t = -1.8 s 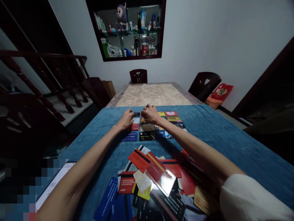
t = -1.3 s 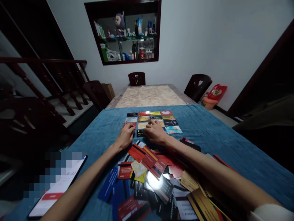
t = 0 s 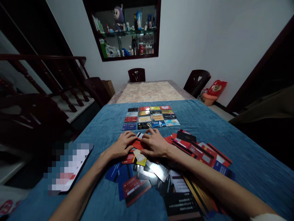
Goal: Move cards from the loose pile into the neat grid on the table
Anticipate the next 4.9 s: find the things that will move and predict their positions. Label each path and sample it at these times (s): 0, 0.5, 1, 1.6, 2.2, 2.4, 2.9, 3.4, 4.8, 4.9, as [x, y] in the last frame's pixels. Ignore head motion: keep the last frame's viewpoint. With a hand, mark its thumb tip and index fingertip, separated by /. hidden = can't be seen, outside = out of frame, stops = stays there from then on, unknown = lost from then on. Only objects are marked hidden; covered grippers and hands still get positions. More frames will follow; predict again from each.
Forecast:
red card with black stripe: [137, 145] [139, 141] [140, 139] [142, 134] [142, 135] [141, 137] [142, 138] [140, 137] [141, 133] [141, 132]
left hand: [133, 146]/[139, 140] [135, 142]/[139, 140] [133, 139]/[138, 136] [135, 139]/[138, 138] [137, 138]/[140, 135] [138, 139]/[141, 137] [136, 141]/[142, 137] [134, 137]/[136, 136] [137, 138]/[138, 127] [136, 138]/[138, 127]
right hand: [140, 152]/[141, 144] [142, 147]/[143, 143] [148, 139]/[145, 140] [149, 134]/[147, 133] [144, 134]/[143, 132] [143, 135]/[142, 134] [143, 136]/[142, 136] [143, 140]/[140, 132] [146, 135]/[143, 127] [147, 135]/[144, 127]

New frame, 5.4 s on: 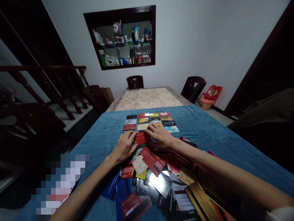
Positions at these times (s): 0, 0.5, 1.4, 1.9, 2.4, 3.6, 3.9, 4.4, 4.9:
red card with black stripe: [142, 138] [143, 122] [142, 114] stops
left hand: [136, 144]/[138, 133] [138, 127]/[139, 120] [139, 117]/[139, 115] [139, 116]/[140, 116] [139, 117]/[140, 117] [137, 118]/[139, 118] [136, 118]/[139, 118] [137, 118]/[140, 118] [136, 115]/[139, 115]
right hand: [149, 141]/[145, 132] [149, 125]/[146, 119] [148, 116]/[147, 113] [149, 116]/[147, 114] [149, 116]/[147, 115] [147, 117]/[145, 116] [147, 117]/[145, 116] [147, 117]/[145, 116] [150, 113]/[148, 114]

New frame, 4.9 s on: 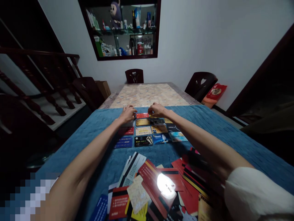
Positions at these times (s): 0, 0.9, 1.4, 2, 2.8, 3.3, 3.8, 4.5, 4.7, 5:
pale blue-grey card: [134, 168] [134, 168] [136, 164] [131, 164] [129, 164] [127, 158] [128, 155] [126, 160] [126, 161] [127, 157]
left hand: [134, 115]/[137, 114] [137, 154]/[141, 155] [131, 172]/[136, 166] [128, 175]/[129, 166] [124, 169]/[126, 170] [119, 161]/[124, 159] [118, 161]/[124, 158] [122, 162]/[125, 156] [120, 161]/[122, 159] [118, 160]/[121, 159]
right hand: [152, 114]/[149, 114] [156, 149]/[155, 149] [142, 164]/[143, 160] [137, 162]/[141, 163] [138, 163]/[133, 159] [138, 152]/[133, 151] [136, 149]/[132, 146] [124, 156]/[125, 153] [124, 158]/[125, 153] [138, 157]/[134, 155]

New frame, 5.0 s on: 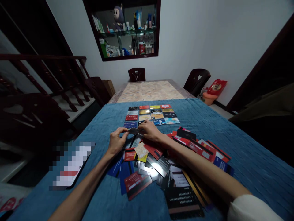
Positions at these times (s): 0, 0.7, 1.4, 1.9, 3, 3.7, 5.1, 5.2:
pale blue-grey card: [134, 131] [134, 132] [133, 133] [131, 132] [133, 129] [132, 116] [132, 112] [132, 112]
left hand: [128, 132]/[129, 132] [127, 134]/[129, 131] [127, 134]/[130, 129] [125, 132]/[127, 128] [128, 134]/[130, 124] [127, 122]/[130, 116] [127, 115]/[131, 112] [127, 115]/[131, 112]
right hand: [141, 132]/[138, 131] [142, 131]/[139, 129] [140, 133]/[136, 127] [139, 134]/[133, 125] [142, 133]/[138, 125] [138, 121]/[137, 115] [138, 114]/[136, 113] [138, 114]/[136, 113]

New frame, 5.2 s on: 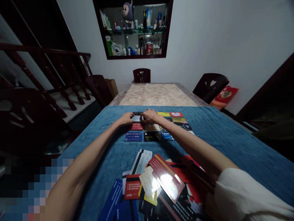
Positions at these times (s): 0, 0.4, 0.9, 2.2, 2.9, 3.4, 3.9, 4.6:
left hand: [131, 122]/[135, 118] [131, 122]/[134, 119] [130, 121]/[133, 120] [132, 123]/[133, 121] [130, 122]/[133, 122] [131, 120]/[133, 118] [141, 129]/[142, 131] [153, 166]/[162, 160]
right hand: [143, 122]/[141, 120] [144, 122]/[141, 120] [143, 122]/[140, 120] [141, 122]/[142, 120] [142, 121]/[142, 120] [147, 121]/[147, 121] [161, 132]/[161, 133] [169, 169]/[169, 162]

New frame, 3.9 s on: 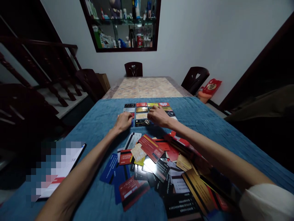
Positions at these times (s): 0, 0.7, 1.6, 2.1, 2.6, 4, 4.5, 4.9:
red card with gold stripe: [151, 149] [151, 149] [149, 149] [149, 149] [148, 147] [152, 136] [150, 137] [149, 139]
left hand: [132, 117]/[133, 119] [141, 143]/[149, 139] [144, 152]/[151, 146] [143, 154]/[144, 152] [145, 153]/[145, 152] [143, 143]/[146, 144] [147, 140]/[148, 136] [146, 140]/[146, 141]
right hand: [148, 118]/[149, 119] [153, 143]/[153, 139] [154, 157]/[153, 148] [158, 153]/[154, 147] [157, 154]/[155, 147] [158, 134]/[155, 133] [150, 138]/[149, 136] [150, 139]/[149, 137]

